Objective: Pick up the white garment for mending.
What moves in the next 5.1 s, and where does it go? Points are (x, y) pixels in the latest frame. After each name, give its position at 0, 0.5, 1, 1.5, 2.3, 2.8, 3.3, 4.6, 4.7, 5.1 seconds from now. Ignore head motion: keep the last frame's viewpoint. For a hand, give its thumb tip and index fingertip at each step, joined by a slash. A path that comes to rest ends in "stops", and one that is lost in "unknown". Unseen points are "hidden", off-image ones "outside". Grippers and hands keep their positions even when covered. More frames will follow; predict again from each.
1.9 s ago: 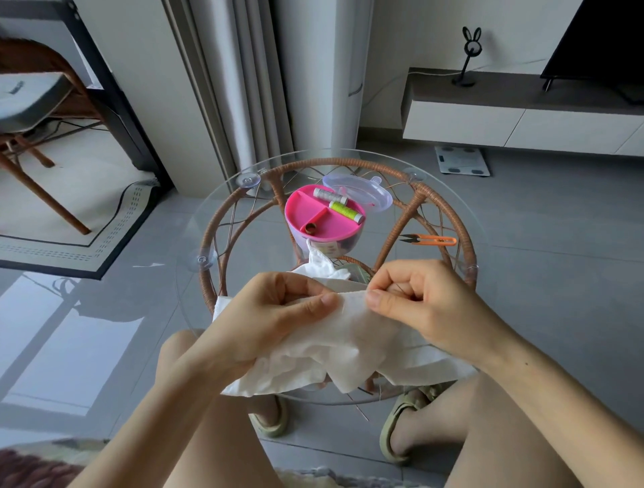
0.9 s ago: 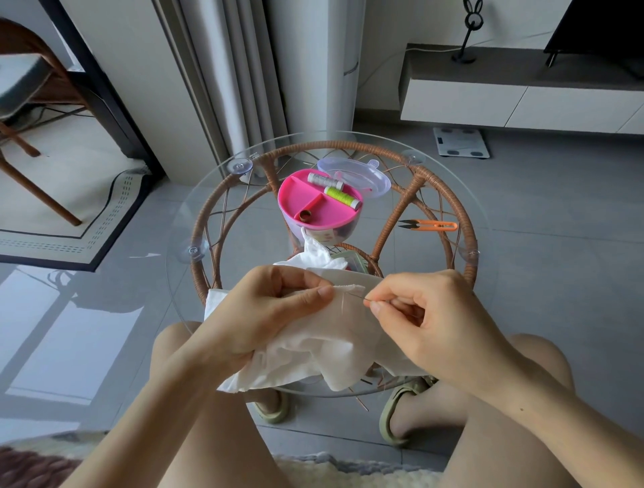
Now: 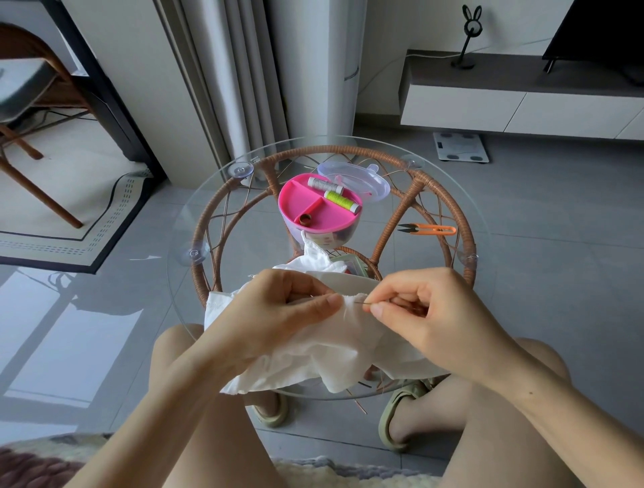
sewing needle with white thread: (359, 303) (359, 301) (354, 290) (348, 279) (471, 235) (514, 199) outside (366, 291) (353, 298) (350, 299)
left hand: (346, 297)/(347, 309) (352, 298)/(347, 314) (350, 299)/(351, 312) (360, 286)/(362, 301) (299, 277)/(308, 287) (315, 277)/(320, 283) (317, 278)/(326, 288) (332, 292)/(335, 305) stops
right hand: (368, 305)/(359, 314) (370, 305)/(364, 309) (367, 301)/(368, 308) (355, 278)/(350, 277) (465, 239)/(463, 240) (342, 292)/(342, 290) (641, 78)/(625, 93) (373, 287)/(372, 300) (364, 302)/(359, 309) (362, 303)/(360, 312)

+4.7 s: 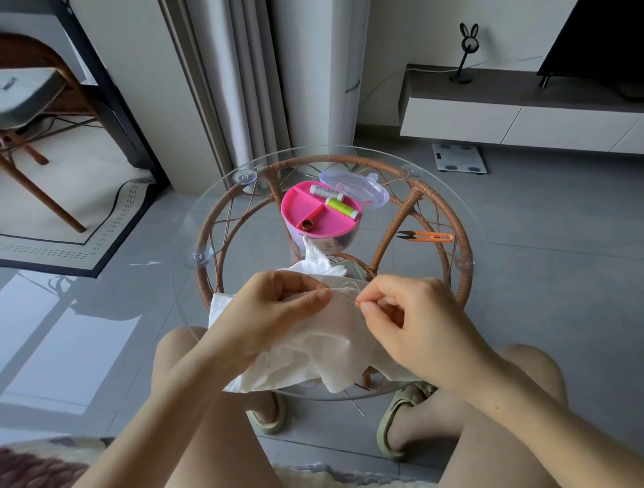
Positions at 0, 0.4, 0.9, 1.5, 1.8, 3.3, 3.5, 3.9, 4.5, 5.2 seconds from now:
white garment: (330, 339) (328, 339) (329, 339) (330, 339) (331, 339) (328, 341) (331, 337) (340, 333) (337, 335) (341, 332)
sewing needle with white thread: (352, 299) (349, 299) (347, 300) (350, 298) (351, 298) (347, 287) (420, 234) (456, 246) hidden hidden
left hand: (331, 293)/(334, 304) (328, 293)/(332, 303) (330, 293)/(332, 301) (337, 295)/(335, 304) (338, 297)/(335, 308) (335, 290)/(340, 302) (320, 290)/(330, 299) (296, 280)/(305, 290) (302, 279)/(312, 282) (312, 277)/(317, 286)
right hand: (362, 302)/(358, 310) (361, 303)/(358, 313) (357, 304)/(357, 317) (361, 297)/(355, 307) (359, 298)/(350, 304) (350, 274)/(343, 284) (407, 254)/(415, 263) (451, 248)/(451, 249) (364, 283)/(365, 288) (482, 226)/(454, 252)

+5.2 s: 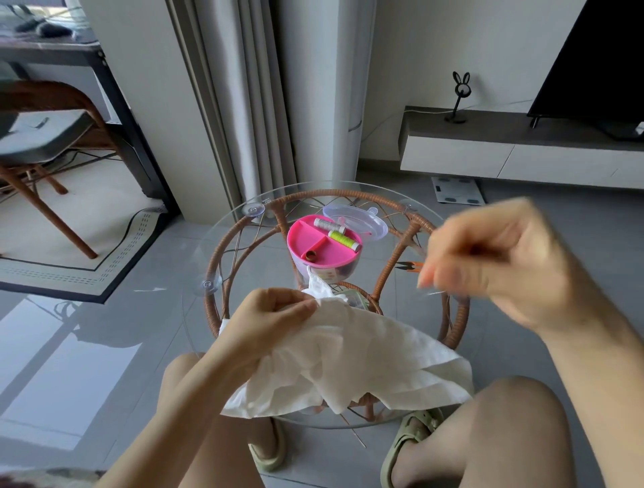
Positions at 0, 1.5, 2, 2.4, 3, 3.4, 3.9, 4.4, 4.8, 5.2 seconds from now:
white garment: (342, 357) (329, 361) (328, 360) (329, 362) (332, 358) (331, 359) (331, 359) (331, 361) (331, 361) (339, 357)
sewing needle with white thread: hidden (345, 318) (341, 318) (340, 315) (342, 316) (341, 318) (341, 319) (342, 310) (342, 303) (426, 263)
left hand: (315, 304)/(320, 313) (326, 313)/(331, 323) (326, 315)/(332, 322) (331, 316)/(335, 325) (329, 315)/(333, 329) (335, 322)/(334, 331) (340, 325)/(338, 333) (345, 321)/(346, 325) (345, 314)/(351, 321) (315, 306)/(319, 319)
right hand: (449, 263)/(432, 283) (358, 320)/(350, 328) (354, 319)/(348, 328) (350, 318)/(347, 329) (352, 316)/(341, 321) (351, 322)/(342, 324) (347, 324)/(342, 325) (347, 312)/(345, 318) (345, 295)/(345, 301) (422, 264)/(426, 280)

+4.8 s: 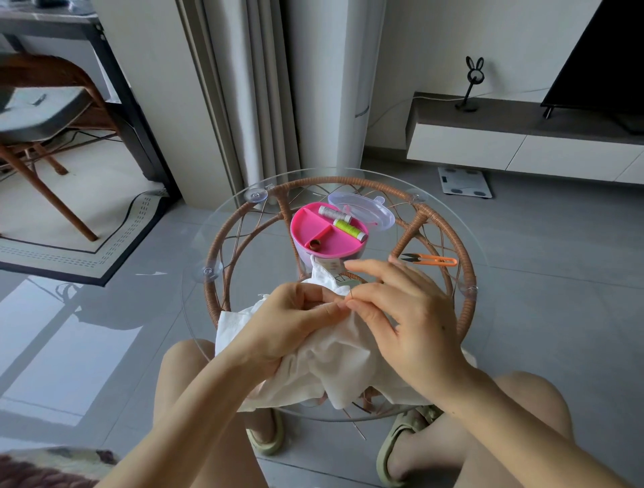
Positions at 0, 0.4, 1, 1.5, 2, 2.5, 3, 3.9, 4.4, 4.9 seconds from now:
sewing needle with white thread: (348, 296) (439, 257) (371, 299) (424, 267) (563, 184) hidden hidden (353, 309) stops
left hand: (351, 308)/(356, 315) (318, 298)/(323, 312) (313, 293)/(319, 306) (314, 293)/(317, 304) (314, 291)/(318, 301) (332, 297)/(342, 309) (344, 307)/(340, 319) (336, 305)/(340, 314) (335, 304)/(341, 313) (340, 309)/(350, 317)
right hand: (351, 288)/(351, 294) (434, 258)/(438, 275) (363, 292)/(357, 286) (378, 269)/(378, 277) (483, 193)/(466, 209) (346, 285)/(335, 279) (368, 300)/(369, 308) (371, 309)/(355, 315) (370, 312)/(359, 317) (363, 313)/(361, 327)

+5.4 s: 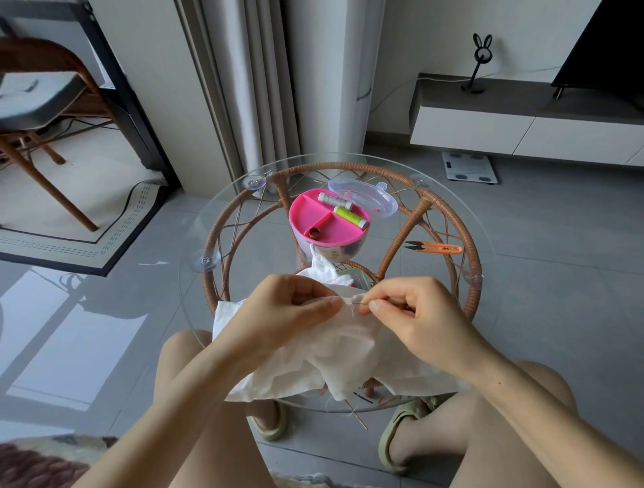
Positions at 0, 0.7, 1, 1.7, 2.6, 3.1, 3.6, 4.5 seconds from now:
left hand: (347, 303)/(347, 307) (343, 305)/(353, 312) (338, 303)/(345, 310) (349, 295)/(351, 304) (316, 277)/(323, 286) (312, 278)/(319, 287) (328, 278)/(334, 289) (334, 296)/(336, 306)
right hand: (370, 301)/(354, 310) (357, 301)/(348, 309) (364, 297)/(365, 306) (362, 284)/(356, 292) (358, 289)/(352, 283) (381, 255)/(384, 258) (418, 348)/(418, 342) (374, 292)/(370, 299)

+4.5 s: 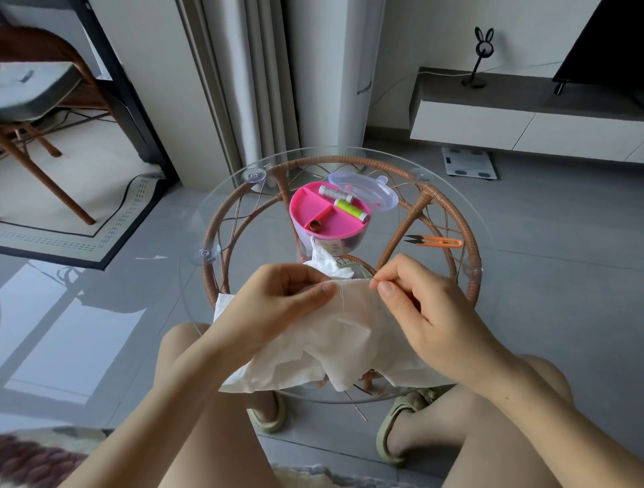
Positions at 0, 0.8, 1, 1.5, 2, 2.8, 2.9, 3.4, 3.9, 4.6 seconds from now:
sewing needle with white thread: hidden (354, 291) (352, 293) (355, 295) (353, 291) (350, 284) (349, 283) (430, 241) (466, 221) (577, 159)
left hand: (335, 287)/(337, 298) (334, 288)/(340, 294) (337, 292)/(344, 295) (341, 293)/(344, 302) (339, 293)/(348, 304) (361, 288)/(359, 299) (368, 286)/(360, 301) (318, 273)/(328, 283) (310, 270)/(314, 272) (304, 267)/(311, 274)
right hand: (376, 284)/(371, 291) (366, 293)/(357, 299) (367, 294)/(358, 303) (366, 291)/(353, 296) (364, 293)/(357, 296) (352, 282)/(346, 280) (351, 276)/(351, 281) (425, 247)/(434, 261) (371, 265)/(367, 259) (517, 179)/(493, 189)

